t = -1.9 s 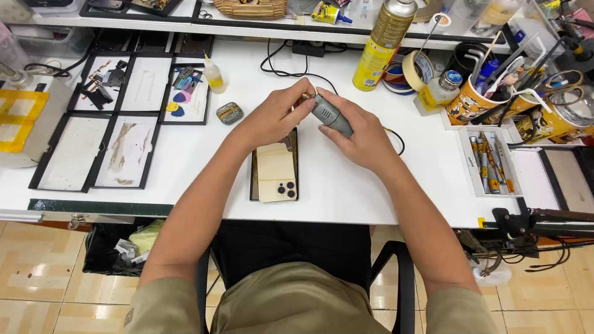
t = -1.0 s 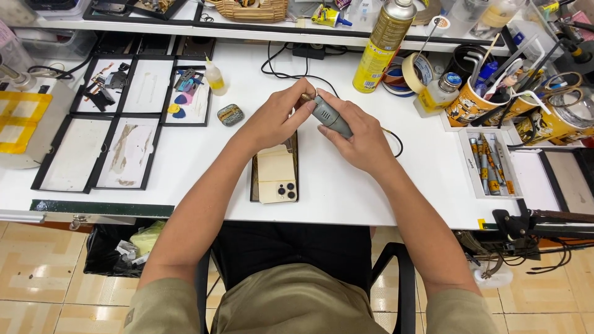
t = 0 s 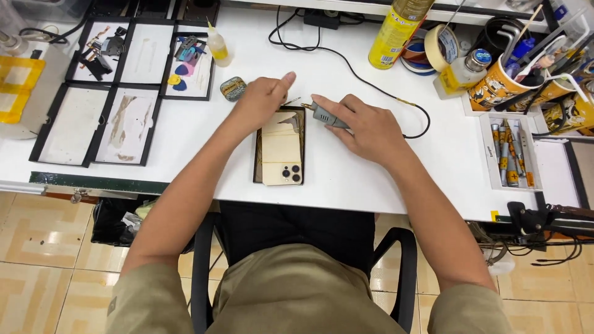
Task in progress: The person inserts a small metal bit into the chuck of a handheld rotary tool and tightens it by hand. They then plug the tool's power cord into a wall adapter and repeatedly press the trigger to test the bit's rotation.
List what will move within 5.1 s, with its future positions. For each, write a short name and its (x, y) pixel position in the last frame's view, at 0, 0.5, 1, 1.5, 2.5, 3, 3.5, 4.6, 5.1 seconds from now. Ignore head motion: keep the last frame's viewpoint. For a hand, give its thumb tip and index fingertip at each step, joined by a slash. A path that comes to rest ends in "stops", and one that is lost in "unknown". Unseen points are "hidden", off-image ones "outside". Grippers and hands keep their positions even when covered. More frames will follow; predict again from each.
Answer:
gray corded rotary tool: (330, 116) (342, 123) (359, 107) (346, 104) (349, 119) (357, 133) (358, 145) (347, 154) (347, 159)
thin metal bit: (291, 101) (292, 99) hidden hidden hidden (285, 82) stops
slim brass collet: hidden (317, 109) (340, 82) (327, 82) (311, 81) (329, 119) (328, 131) hidden hidden
left hand: (290, 72)/(281, 108) (286, 101)/(280, 97) (341, 87)/(350, 68) (325, 79)/(329, 74) (310, 85)/(314, 70) (333, 131)/(333, 100) (333, 137)/(334, 114) (338, 160)/(303, 146) (340, 158)/(303, 145)
right hand: (331, 127)/(317, 99) (328, 136)/(329, 100) (342, 117)/(358, 79) (337, 110)/(343, 79) (334, 129)/(352, 102) (337, 145)/(364, 114) (366, 141)/(343, 132) (344, 156)/(341, 139) (357, 147)/(339, 166)

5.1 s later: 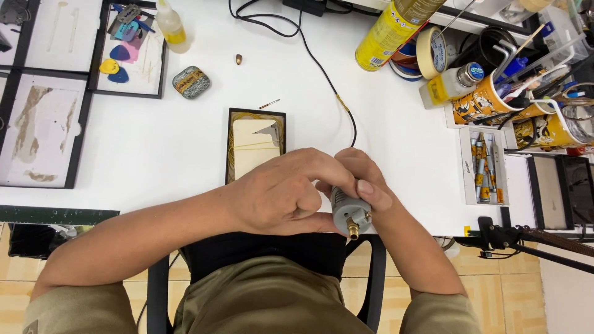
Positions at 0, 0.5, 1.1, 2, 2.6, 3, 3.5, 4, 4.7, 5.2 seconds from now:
gray corded rotary tool: (351, 210) (351, 206) (353, 210) (351, 196) (346, 147) (346, 148) (354, 164) (358, 164) (338, 126) (357, 118)
slim brass collet: hidden hidden hidden (286, 194) (280, 122) (280, 121) (284, 144) (296, 146) (268, 96) hidden
left hand: (353, 227)/(308, 213) (354, 224)/(308, 213) (355, 226)/(309, 215) (342, 223)/(295, 199) (339, 163)/(292, 137) (338, 165)/(293, 136) (339, 172)/(298, 155) (344, 172)/(307, 155) (322, 122)/(283, 110) (247, 88)/(247, 86)
right hand: (358, 188)/(329, 198) (350, 184)/(329, 200) (364, 192)/(336, 194) (348, 181)/(342, 169) (320, 162)/(368, 118) (320, 162)/(370, 121) (333, 185)/(377, 155) (377, 160)/(376, 152) (322, 151)/(356, 93) (342, 135)/(369, 88)

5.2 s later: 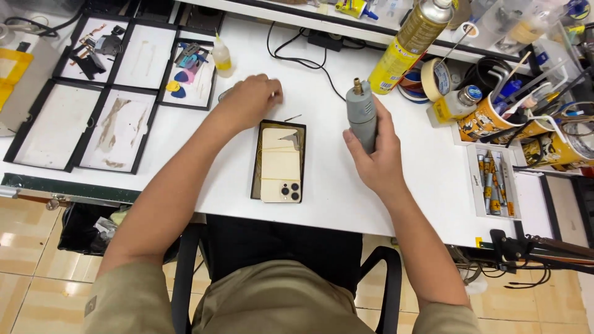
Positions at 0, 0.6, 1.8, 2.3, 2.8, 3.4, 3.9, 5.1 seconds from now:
gray corded rotary tool: (362, 117) (351, 125) (333, 134) (330, 136) stops
left hand: (276, 100)/(276, 100) (288, 102)/(289, 89) (313, 117)/(329, 96) (311, 110)/(327, 99) (309, 119)/(325, 106) (310, 115)/(328, 105) (312, 117)/(328, 104) (312, 122)/(328, 106)
right hand: (350, 131)/(371, 93) (340, 149)/(339, 113) (328, 162)/(335, 115) (328, 163)/(335, 116) (322, 160)/(330, 111) (321, 161)/(330, 114) (322, 162)/(330, 116) (322, 166)/(332, 120)

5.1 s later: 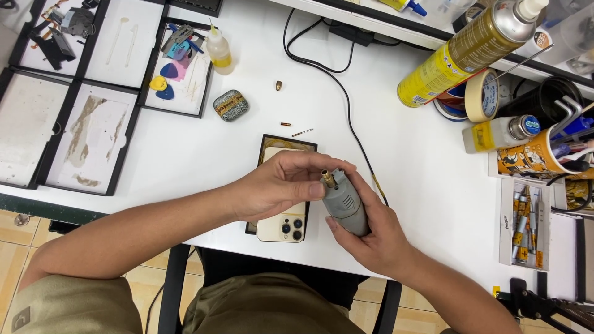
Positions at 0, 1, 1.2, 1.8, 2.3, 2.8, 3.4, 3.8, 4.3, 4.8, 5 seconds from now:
gray corded rotary tool: (344, 202) (340, 202) (341, 193) (340, 195) (339, 194) (342, 194) (338, 185) stops
left hand: (326, 191)/(349, 165) (323, 208)/(340, 174) (315, 172)/(328, 161) (320, 178)/(323, 168) (320, 178)/(321, 167) (323, 183)/(328, 166) (321, 167)/(324, 155) stops
right hand: (332, 223)/(350, 170) (329, 219)/(350, 173) (330, 208)/(356, 162) (327, 210)/(345, 164) (325, 210)/(342, 167) (328, 200)/(345, 170) (326, 197)/(340, 158) (328, 200)/(341, 155) (328, 198)/(345, 149) stops

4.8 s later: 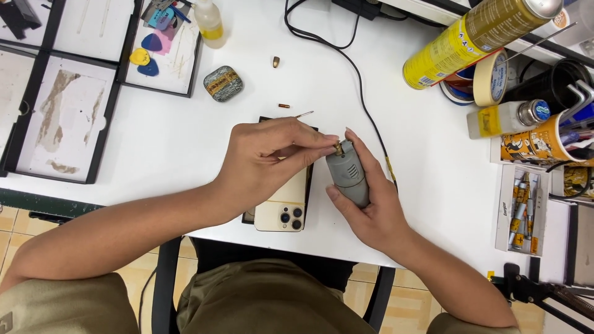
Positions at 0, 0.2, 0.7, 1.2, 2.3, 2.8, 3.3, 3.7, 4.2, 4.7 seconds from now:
gray corded rotary tool: (348, 174) (349, 174) (372, 183) (369, 184) (363, 149) (357, 175) (350, 176) (351, 173) (353, 166) (350, 166)
slim brass collet: (284, 106) (284, 106) (284, 106) (284, 106) hidden (319, 114) (330, 151) (329, 142) (334, 145) (339, 148)
left hand: (327, 154)/(334, 141) (327, 154)/(334, 141) (349, 199)/(363, 154) (348, 199)/(360, 149) (285, 116)/(291, 111) (312, 109)/(319, 99) (322, 143)/(329, 121) (326, 139)/(330, 117) (319, 115)/(320, 97) (326, 136)/(324, 122)
right hand: (331, 190)/(351, 133) (331, 190)/(350, 134) (363, 213)/(357, 166) (362, 210)/(355, 163) (347, 170)/(365, 122) (345, 194)/(364, 147) (342, 191)/(355, 151) (343, 190)/(357, 147) (347, 188)/(359, 139) (344, 187)/(356, 137)

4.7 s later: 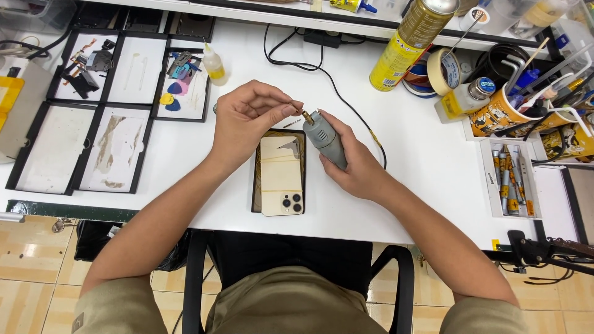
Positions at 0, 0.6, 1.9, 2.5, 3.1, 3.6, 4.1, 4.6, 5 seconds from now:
gray corded rotary tool: (325, 140) (322, 144) (322, 141) (343, 127) (336, 131) (339, 129) stops
thin metal bit: (292, 122) hidden hidden (295, 126) (305, 86) (308, 89) (307, 88) (313, 95) (315, 88)
slim brass collet: (302, 111) (299, 115) (303, 119) (319, 100) (313, 108) (318, 103) (318, 103) (318, 102) (321, 98)
left hand: (294, 107)/(290, 98) (295, 114)/(296, 104) (299, 121)/(302, 110) (289, 128)/(288, 126) (302, 84)/(311, 72) (308, 90)/(313, 84) (309, 90)/(313, 86) (311, 93)/(314, 89) (287, 70)/(290, 46)
right hand: (325, 159)/(323, 116) (323, 164)/(320, 121) (322, 161)/(319, 115) (331, 140)/(337, 105) (327, 146)/(330, 112) (332, 142)/(336, 110) (330, 144)/(334, 111) (331, 143)/(335, 110) (332, 140)/(340, 107)

